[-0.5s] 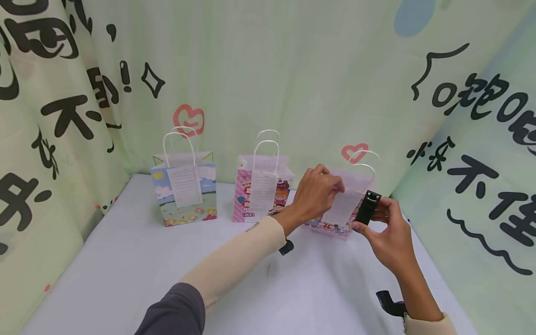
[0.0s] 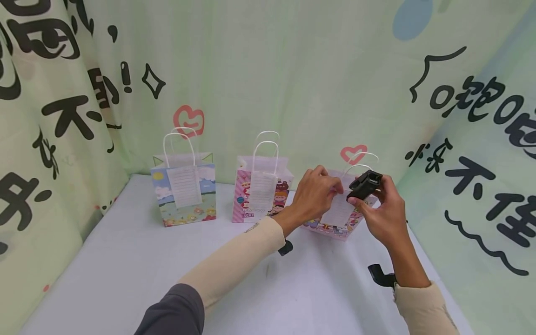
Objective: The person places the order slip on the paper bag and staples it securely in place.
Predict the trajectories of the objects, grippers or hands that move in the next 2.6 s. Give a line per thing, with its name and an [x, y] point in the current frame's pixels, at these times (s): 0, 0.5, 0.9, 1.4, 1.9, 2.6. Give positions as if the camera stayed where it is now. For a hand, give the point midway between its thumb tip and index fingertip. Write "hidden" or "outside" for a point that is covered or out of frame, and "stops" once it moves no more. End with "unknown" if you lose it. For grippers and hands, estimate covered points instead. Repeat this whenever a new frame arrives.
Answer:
black stapler: [364, 185] [356, 187] [358, 186] [375, 187] [377, 225] [347, 271]
right hand: [363, 187] [356, 189] [357, 188] [370, 187] [377, 221] [346, 268]

